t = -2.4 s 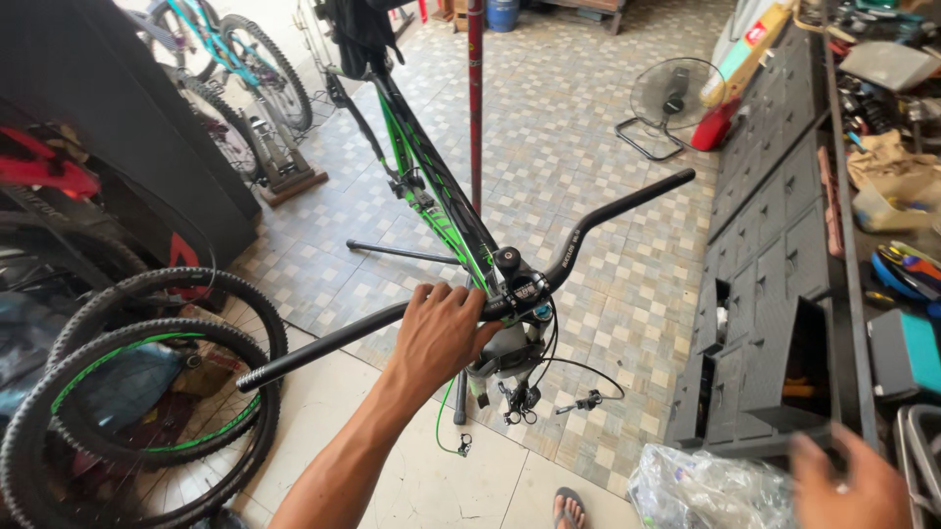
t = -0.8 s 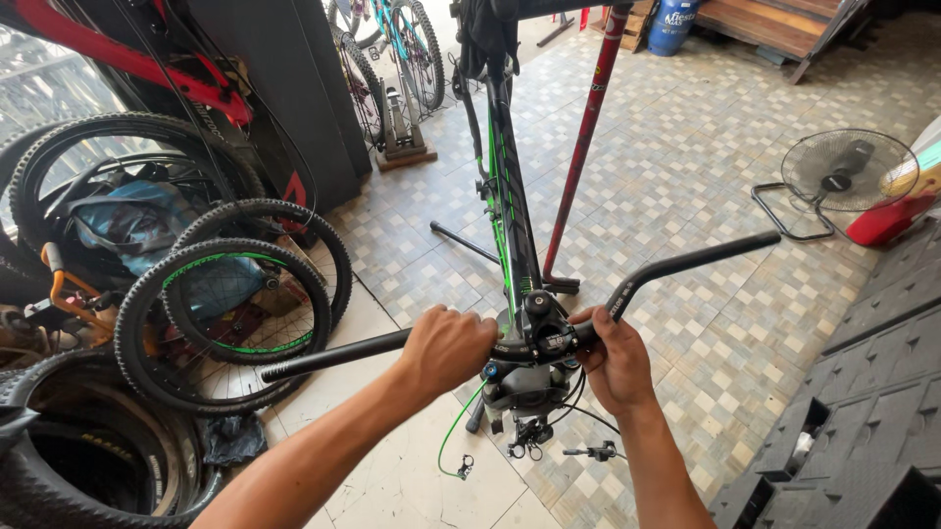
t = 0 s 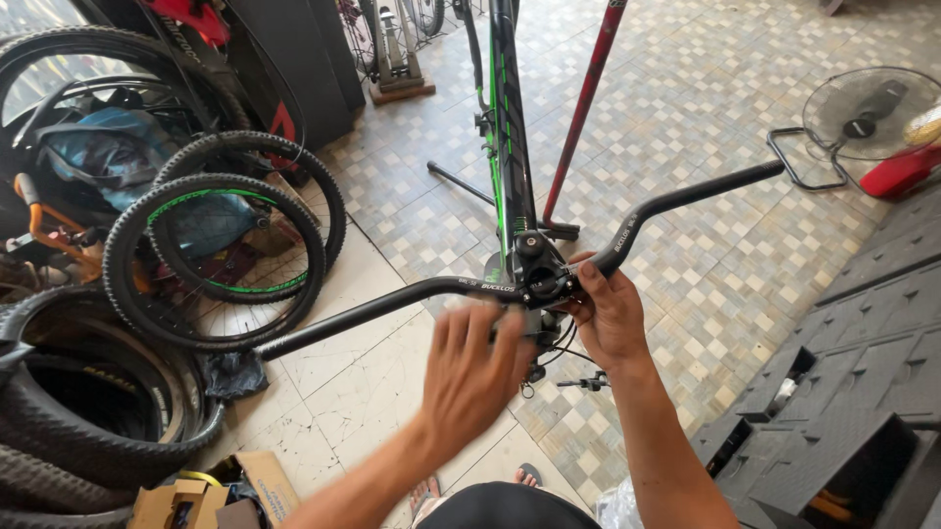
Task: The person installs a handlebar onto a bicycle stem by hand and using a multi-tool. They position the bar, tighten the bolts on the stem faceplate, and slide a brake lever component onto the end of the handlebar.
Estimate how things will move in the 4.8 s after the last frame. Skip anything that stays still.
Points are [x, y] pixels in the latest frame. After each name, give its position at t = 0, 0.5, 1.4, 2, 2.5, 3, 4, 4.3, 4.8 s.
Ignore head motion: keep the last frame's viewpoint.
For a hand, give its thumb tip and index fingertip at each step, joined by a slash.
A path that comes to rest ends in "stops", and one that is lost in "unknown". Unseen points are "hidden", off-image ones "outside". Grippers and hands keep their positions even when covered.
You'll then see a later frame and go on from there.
black riser handlebar: [537, 291] [538, 286] [538, 286] [557, 273] [563, 271] [561, 273] [561, 273] [561, 273] [539, 280]
black gear shifter: [532, 376] [532, 376] [494, 390] [480, 394] [492, 469] [324, 435] [315, 393] [297, 376] [279, 362]
black brake lever: [533, 376] [533, 376] [500, 390] [483, 384] [478, 448] [318, 400] [330, 384] [321, 377] [318, 389]
left hand: [520, 349]/[509, 323] [498, 359]/[490, 374] [470, 384]/[489, 379] [461, 395]/[476, 381] [483, 452]/[473, 441] [319, 400]/[321, 391] [341, 383]/[308, 373] [306, 356]/[287, 354] [287, 347]/[277, 335]
right hand: [591, 265]/[578, 259] [628, 279]/[619, 260] [472, 365]/[484, 331] [399, 342]/[378, 301] [398, 332]/[386, 295] [349, 384]/[342, 362] [361, 368]/[348, 359] [353, 351]/[351, 358] [287, 336]/[276, 296]

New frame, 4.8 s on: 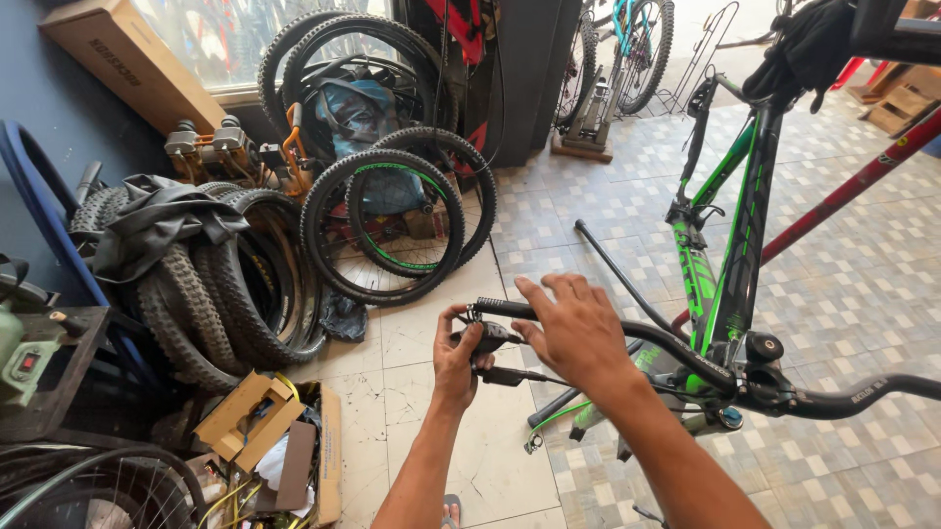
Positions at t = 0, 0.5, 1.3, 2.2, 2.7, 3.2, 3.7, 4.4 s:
black riser handlebar: [760, 394] [765, 396] [768, 395] [776, 396] [772, 401] [770, 398] [779, 401] [779, 404]
black brake lever: [500, 376] [497, 376] [491, 381] [501, 398] [495, 392] stops
left hand: [476, 325]/[466, 310] [474, 321]/[475, 300] [471, 333]/[473, 317] [486, 335]/[476, 319] [483, 326]/[481, 323] [478, 322]/[477, 318] [478, 327]/[466, 319] [485, 338]/[476, 307]
right hand: [516, 320]/[523, 283] [529, 322]/[526, 302] [528, 335]/[522, 316] [543, 334]/[520, 307] [533, 328]/[520, 301] [533, 329]/[517, 301] [542, 334]/[516, 307] [534, 341]/[520, 311]

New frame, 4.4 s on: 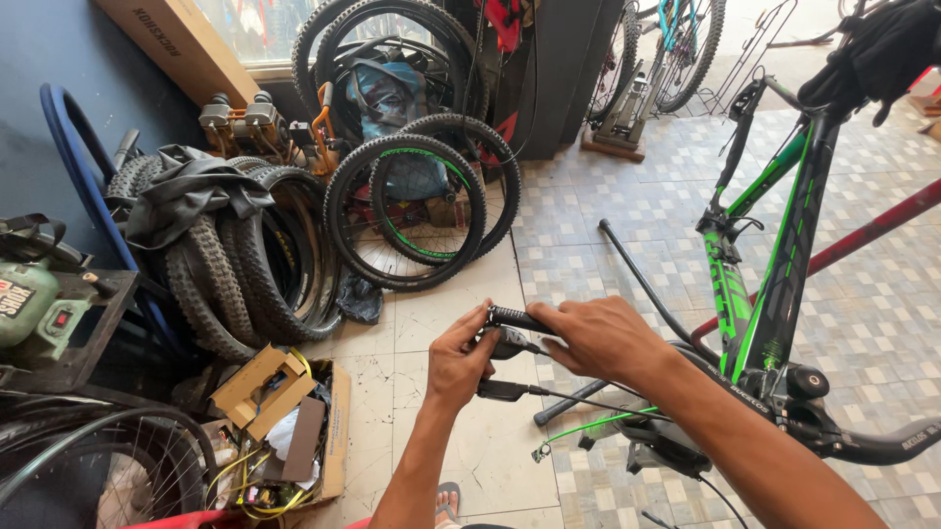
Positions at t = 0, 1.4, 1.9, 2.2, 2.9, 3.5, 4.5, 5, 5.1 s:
black riser handlebar: [801, 429] [759, 424] [767, 435] [768, 430] [761, 423] [768, 420] [799, 435] [811, 450] [811, 450]
black gear shifter: [504, 342] [458, 367] [460, 369] [461, 363] [453, 365] [475, 365] [590, 398] [609, 408] [609, 408]
black brake lever: [500, 391] [521, 408] [516, 408] [509, 407] [499, 416] [518, 415] [588, 454] [504, 476] [488, 452]
left hand: [497, 336]/[491, 304] [465, 328]/[499, 343] [472, 327]/[498, 342] [473, 325]/[496, 342] [468, 328]/[491, 348] [469, 337]/[499, 341] [578, 367]/[601, 383] [461, 383]/[479, 400] [440, 364]/[458, 379]
right hand: [547, 343]/[536, 311] [486, 347]/[477, 322] [488, 351]/[490, 326] [496, 350]/[494, 325] [492, 360]/[489, 329] [506, 370]/[506, 323] [612, 370]/[617, 352] [582, 463]/[588, 421] [557, 498]/[551, 438]

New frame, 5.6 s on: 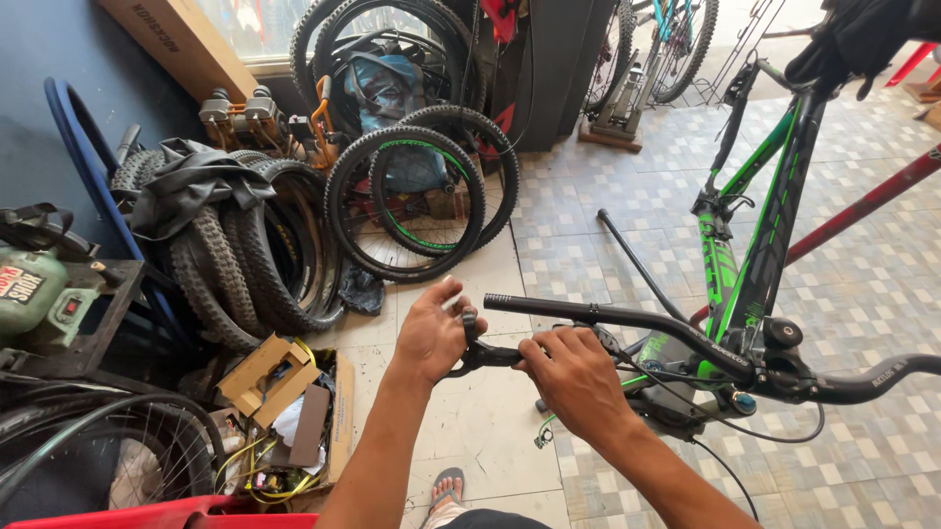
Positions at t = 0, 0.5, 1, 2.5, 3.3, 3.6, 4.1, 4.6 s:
black brake lever: [485, 353] [492, 324] [499, 319] [508, 327] [510, 331] [503, 325] [512, 332] [509, 343]
left hand: [447, 278]/[458, 286] [481, 309]/[478, 284] [488, 296]/[493, 281] [493, 300]/[488, 281] [494, 306]/[493, 282] [499, 293]/[494, 313] [492, 312]/[488, 281] [500, 277]/[504, 315]
right hand: [520, 363]/[528, 350] [520, 341]/[528, 330] [530, 306]/[537, 274] [532, 310]/[524, 285] [529, 310]/[525, 286] [527, 311]/[523, 284] [526, 313]/[522, 289] [626, 350]/[651, 337]

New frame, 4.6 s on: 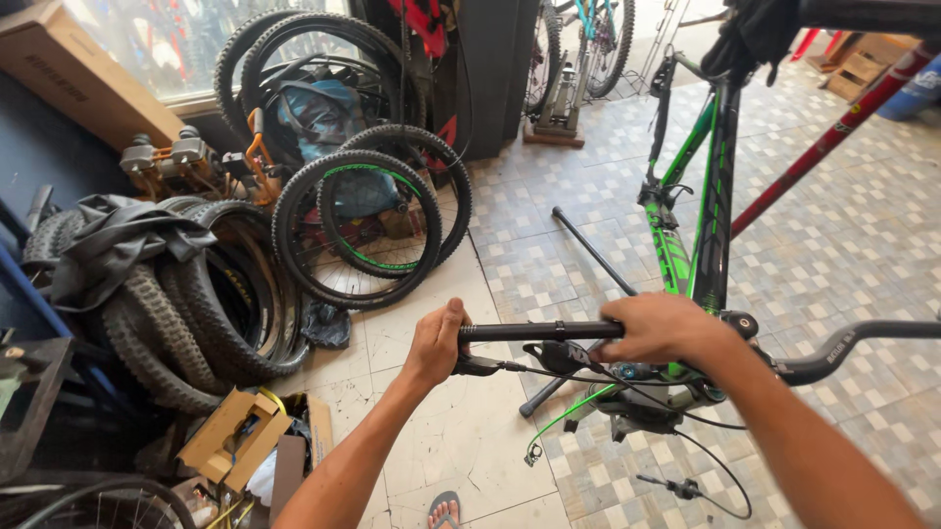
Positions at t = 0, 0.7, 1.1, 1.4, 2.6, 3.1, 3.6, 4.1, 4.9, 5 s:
black riser handlebar: [750, 367] [736, 371] [733, 369] [733, 367] [732, 367] [730, 372] [724, 378] [674, 338] [697, 366] [697, 366]
black brake lever: [475, 364] [462, 356] [474, 352] [485, 355] [562, 346] [571, 343] [602, 338] [649, 352] stops
small remote lever with green cable: [534, 453] [534, 453] [534, 453] [534, 453] [534, 453] [534, 453] [534, 453] [543, 486] outside outside
black brake lever: [676, 486] [676, 486] [676, 486] [676, 486] [676, 486] [676, 486] [676, 486] [676, 486] outside outside
left hand: [454, 300]/[466, 336] [475, 296]/[473, 336] [451, 340]/[456, 325] [462, 341]/[462, 328] [559, 316]/[526, 317] [581, 312]/[537, 309] [592, 305]/[559, 283] [880, 405]/[896, 340] [518, 474]/[517, 472] [542, 519]/[544, 518]
right hand: [590, 352]/[611, 333] [598, 318]/[618, 321] [604, 324]/[625, 325] [609, 328]/[626, 321] [623, 321]/[629, 314] [631, 313]/[630, 309] [645, 367]/[672, 319] outside [679, 528]/outside outside

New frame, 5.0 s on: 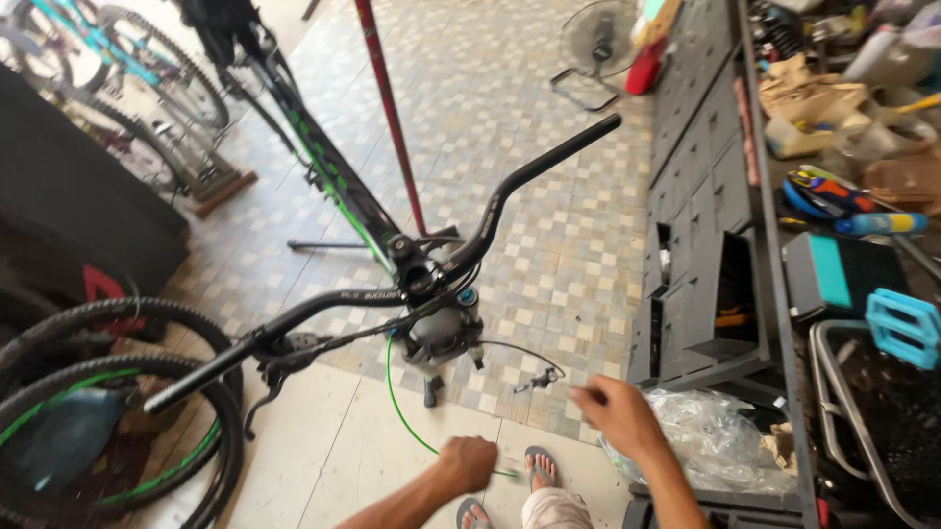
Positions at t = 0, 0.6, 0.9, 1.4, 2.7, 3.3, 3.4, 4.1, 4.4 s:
small remote lever with green cable: [507, 473] [635, 142] [601, 116] [604, 121] [630, 131] [629, 138] [629, 142] [575, 169] [577, 172]
left hand: [480, 471]/[481, 468] [586, 289]/[576, 286] [571, 141]/[545, 125] [542, 128]/[528, 129] [585, 155]/[577, 154] [588, 160]/[580, 157] [587, 161]/[578, 158] [594, 131]/[585, 156] [599, 138]/[575, 176]
right hand: [572, 391]/[581, 401] [646, 181]/[632, 173] [614, 138]/[612, 124] [613, 127]/[606, 119] [641, 126]/[629, 121] [640, 132]/[630, 129] [640, 132]/[629, 130] [592, 161]/[587, 172] [593, 162]/[586, 173]

